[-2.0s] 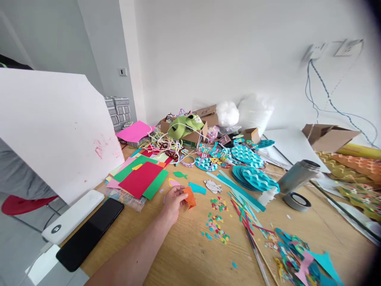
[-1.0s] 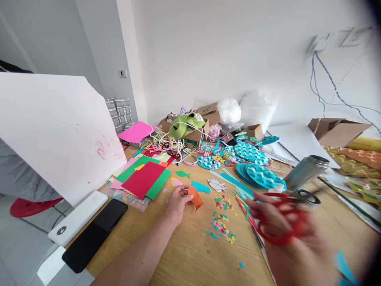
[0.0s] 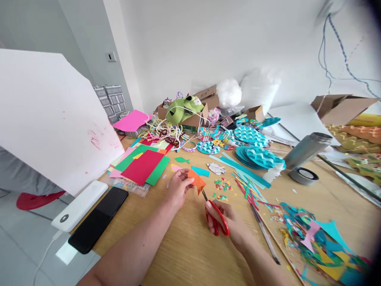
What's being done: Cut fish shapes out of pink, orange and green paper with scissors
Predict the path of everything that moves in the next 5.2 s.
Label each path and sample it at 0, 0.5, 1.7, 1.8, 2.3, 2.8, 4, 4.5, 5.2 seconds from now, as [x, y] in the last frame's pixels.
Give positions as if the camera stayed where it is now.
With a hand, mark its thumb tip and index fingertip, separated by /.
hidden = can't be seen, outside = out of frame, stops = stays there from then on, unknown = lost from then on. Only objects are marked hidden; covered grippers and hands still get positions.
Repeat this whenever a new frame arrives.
orange paper piece: [197, 180] [199, 184] [201, 181] [201, 181] [202, 180] [202, 181] [202, 189] [202, 191] [202, 193]
left hand: [196, 179]/[190, 172] [200, 182]/[194, 174] [206, 189]/[203, 184] [206, 189]/[203, 184] [207, 190]/[202, 181] [206, 190]/[202, 183] [206, 191]/[200, 183] [207, 193]/[201, 185] [208, 195]/[203, 187]

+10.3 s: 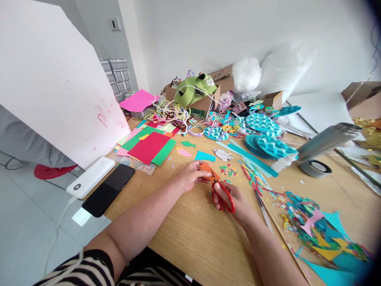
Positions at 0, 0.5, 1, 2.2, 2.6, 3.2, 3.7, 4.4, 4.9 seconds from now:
orange paper piece: [208, 172] [208, 172] [208, 172] [208, 173] [209, 176] [211, 179] [212, 179] stops

